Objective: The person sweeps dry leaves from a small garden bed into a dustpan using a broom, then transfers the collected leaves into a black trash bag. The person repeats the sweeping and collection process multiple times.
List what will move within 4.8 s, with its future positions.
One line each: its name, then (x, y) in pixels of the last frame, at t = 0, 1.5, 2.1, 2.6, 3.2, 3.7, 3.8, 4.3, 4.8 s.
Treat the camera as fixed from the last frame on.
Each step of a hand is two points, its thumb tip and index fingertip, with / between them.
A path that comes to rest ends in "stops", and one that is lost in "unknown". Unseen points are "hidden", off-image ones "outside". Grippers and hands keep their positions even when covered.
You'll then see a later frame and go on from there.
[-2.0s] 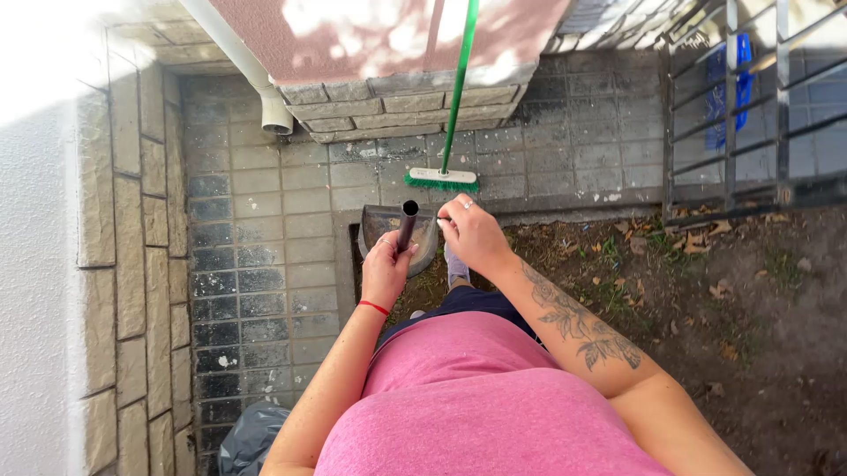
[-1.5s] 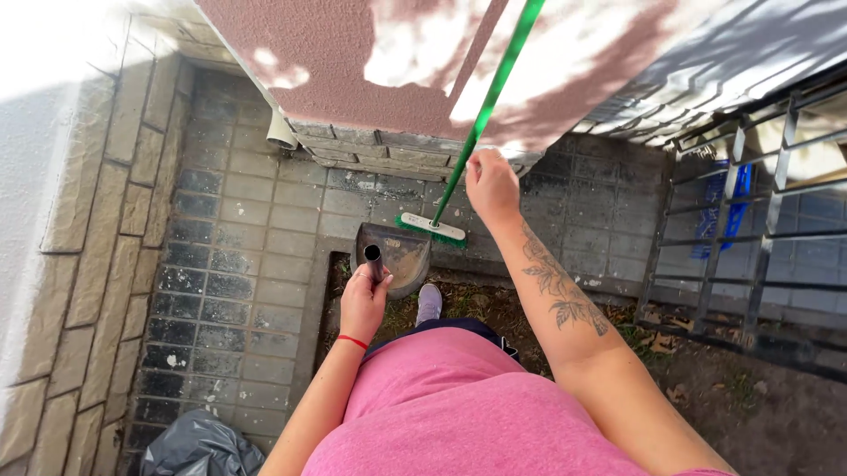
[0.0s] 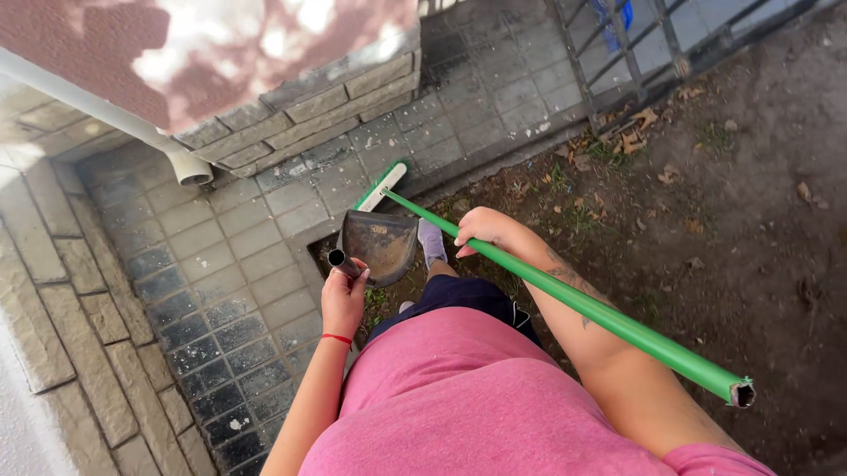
green broom: (476, 245) (543, 266) (525, 263) (516, 269) (521, 263) (515, 281) (509, 287) (516, 271) (542, 259)
dark long-handled dustpan: (375, 249) (496, 283) (492, 305) (473, 301) (455, 305) (456, 307) (456, 307) (456, 317) (461, 313)
left hand: (365, 273)/(363, 269) (497, 336)/(498, 331) (496, 344)/(495, 339) (480, 350)/(477, 343) (462, 351)/(460, 344) (462, 353)/(459, 346) (461, 354)/(459, 346) (461, 363)/(456, 356) (467, 354)/(463, 348)
right hand: (455, 243)/(456, 236) (596, 284)/(592, 280) (580, 299)/(586, 296) (575, 306)/(583, 308) (577, 303)/(586, 309) (575, 319)/(584, 327) (580, 329)/(588, 333) (566, 289)/(581, 287) (600, 280)/(613, 283)

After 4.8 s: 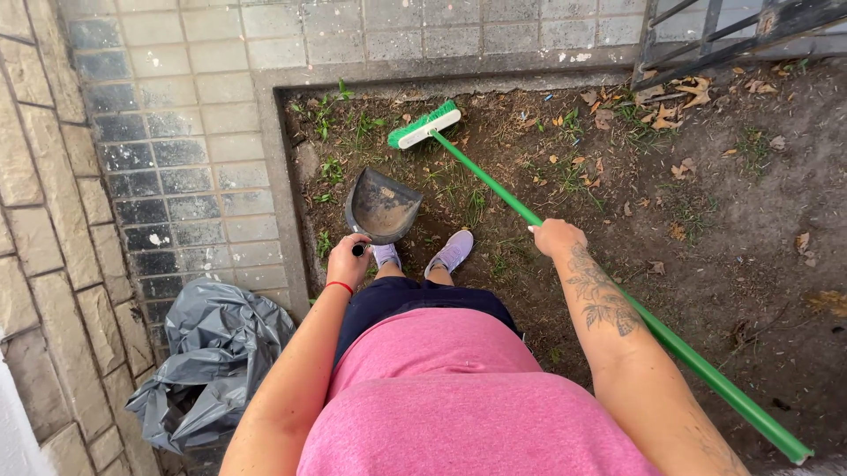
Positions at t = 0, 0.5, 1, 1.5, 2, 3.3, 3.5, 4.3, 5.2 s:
green broom: (511, 201) (527, 209) (505, 187) (495, 211) (473, 207) (512, 205) (508, 200) (580, 248) (533, 247)
dark long-handled dustpan: (381, 208) (401, 194) (392, 204) (391, 205) (389, 205) (391, 206) (391, 212) (409, 216) (404, 230)
left hand: (370, 250)/(370, 242) (381, 244)/(380, 235) (377, 250)/(376, 242) (376, 248)/(375, 240) (372, 252)/(371, 244) (375, 251)/(375, 243) (378, 253)/(377, 246) (391, 257)/(390, 248) (392, 268)/(390, 262)
right hand: (532, 228)/(546, 237) (559, 252)/(574, 263) (529, 225)/(539, 238) (537, 252)/(545, 273) (492, 226)/(505, 234) (537, 250)/(547, 255) (529, 242)/(536, 246) (607, 297)/(616, 304) (558, 271)/(562, 275)

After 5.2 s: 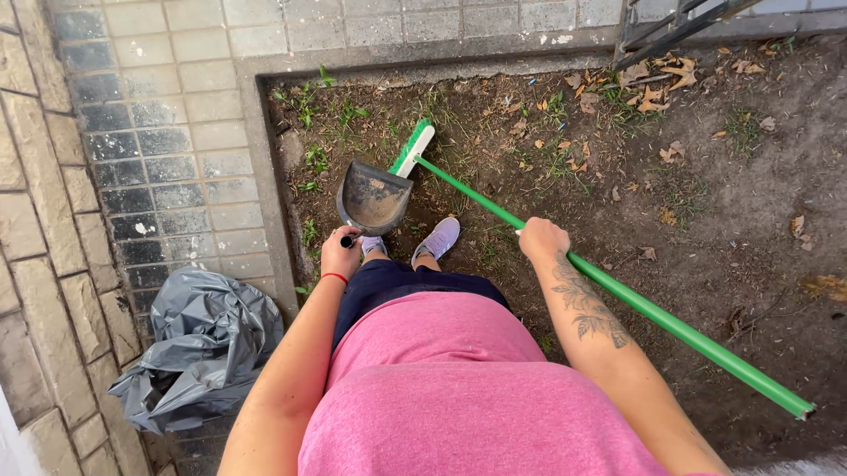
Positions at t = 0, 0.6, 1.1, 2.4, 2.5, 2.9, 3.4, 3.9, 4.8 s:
green broom: (500, 213) (577, 220) (526, 215) (598, 155) (598, 144) (602, 160) (587, 138) (610, 167) (611, 151)
dark long-handled dustpan: (373, 201) (390, 196) (386, 199) (454, 121) (458, 109) (475, 73) (489, 41) (481, 43) (492, 49)
left hand: (361, 240)/(359, 234) (371, 236)/(369, 230) (369, 238)/(368, 232) (420, 158)/(422, 149) (423, 144)/(425, 135) (446, 99)/(449, 93) (449, 76)/(455, 68) (446, 68)/(455, 67) (457, 77)/(464, 70)
right hand: (524, 236)/(530, 241) (606, 258)/(617, 268) (549, 238)/(557, 243) (599, 204)/(604, 216) (597, 196)/(601, 209) (606, 214)/(614, 224) (588, 186)/(597, 194) (609, 217)/(617, 229) (609, 190)/(608, 206)

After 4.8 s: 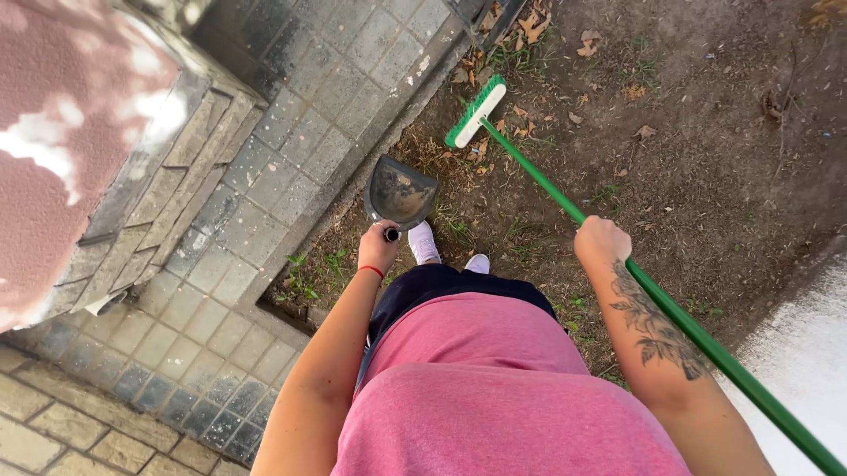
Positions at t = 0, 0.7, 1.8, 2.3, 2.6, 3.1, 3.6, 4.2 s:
green broom: (557, 196) (562, 214) (572, 231) (587, 203) (562, 230) (563, 247) (540, 253) (531, 243)
dark long-handled dustpan: (400, 194) (411, 187) (456, 179) (462, 181) stops
small pile of dry leaves: hidden hidden (511, 146) (506, 149) (506, 149) (500, 157) (495, 159) (489, 158)
left hand: (396, 237)/(396, 229) (404, 232)/(404, 223) (439, 228)/(449, 220) (444, 233)/(451, 222) (455, 234)/(456, 223) (462, 234)/(462, 225) (458, 235)/(460, 223) (457, 232)/(456, 222)
right hand: (585, 232)/(595, 239) (587, 256)/(595, 261) (592, 302)/(598, 306) (588, 263)/(593, 271) (570, 299)/(572, 308) (566, 318)/(574, 329) (553, 324)/(557, 330) (542, 306)/(546, 311)

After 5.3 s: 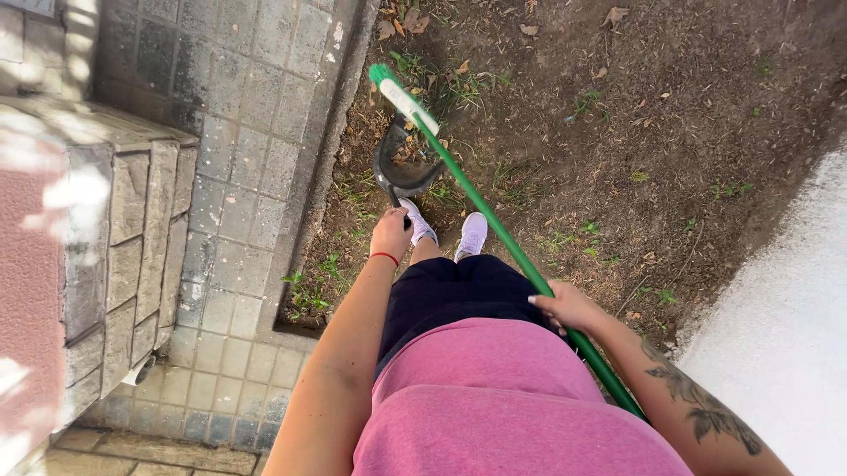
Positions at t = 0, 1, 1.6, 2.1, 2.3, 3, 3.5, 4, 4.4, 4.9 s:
green broom: (492, 218) (493, 207) (482, 212) (510, 213) (507, 220) (494, 224) (488, 220) (470, 222) (480, 213) (472, 218)
dark long-handled dustpan: (409, 160) (404, 159) (399, 160) (400, 164) (402, 167) (406, 176) (403, 179) (391, 183) stops
small pile of dry leaves: (418, 141) (408, 142) (407, 143) (405, 157) (406, 160) (409, 172) (406, 173) (393, 176) stops
left hand: (411, 222)/(408, 213) (413, 223)/(408, 213) (417, 223)/(408, 214) (410, 244)/(406, 232) (411, 246)/(406, 232) (415, 247)/(410, 237) (411, 250)/(406, 241) (403, 243)/(398, 234) stops
right hand: (532, 299)/(537, 301) (532, 277)/(538, 278) (524, 276)/(528, 277) (553, 290)/(560, 293) (544, 299)/(549, 300) (531, 299)/(536, 299) (526, 291)/(532, 291) (514, 291)/(519, 291) (523, 288)/(528, 288) (511, 288)/(516, 289)

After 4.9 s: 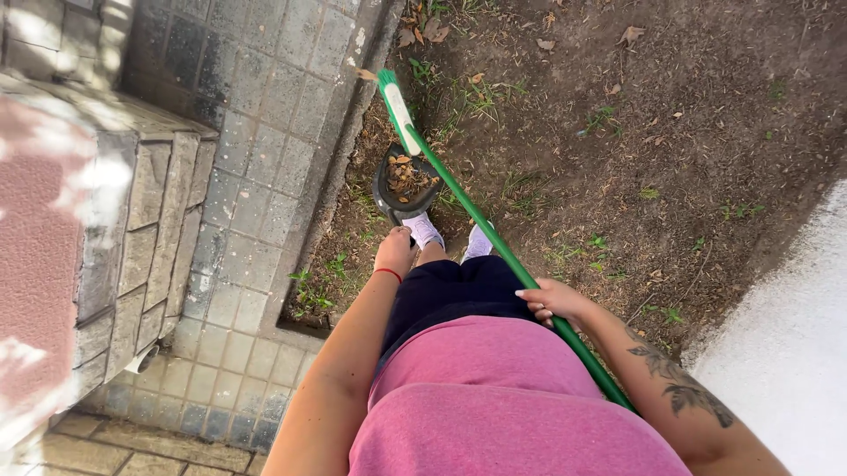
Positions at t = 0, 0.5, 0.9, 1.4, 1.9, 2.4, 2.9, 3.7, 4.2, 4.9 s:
green broom: (483, 223) (526, 200) (578, 158) (584, 160) (611, 144) (664, 108) (673, 121) (668, 116) (704, 69) (702, 69)
dark long-handled dustpan: (406, 182) (422, 168) (460, 125) (490, 99) (500, 97) (529, 77) (570, 42) (562, 46) (573, 37) (577, 33)
small pile of dry leaves: (409, 178) (424, 164) (465, 120) (491, 94) (502, 91) (531, 73) (574, 36) (564, 42) (575, 35) (580, 28)
left hand: (416, 247)/(410, 239) (419, 242)/(415, 231) (455, 200)/(450, 190) (484, 160)/(479, 155) (489, 157)/(482, 151) (518, 144)/(513, 138) (546, 112)/(539, 106) (544, 95)/(536, 93) (553, 88)/(545, 85) (554, 83)/(547, 78)
right hand: (518, 294)/(524, 296) (550, 285)/(556, 287) (589, 218)/(596, 221) (630, 236)/(634, 238) (648, 218)/(652, 220) (683, 179)/(680, 185) (704, 194)/(699, 203) (696, 184)/(696, 188) (721, 137)/(721, 143) (728, 155)/(732, 162)

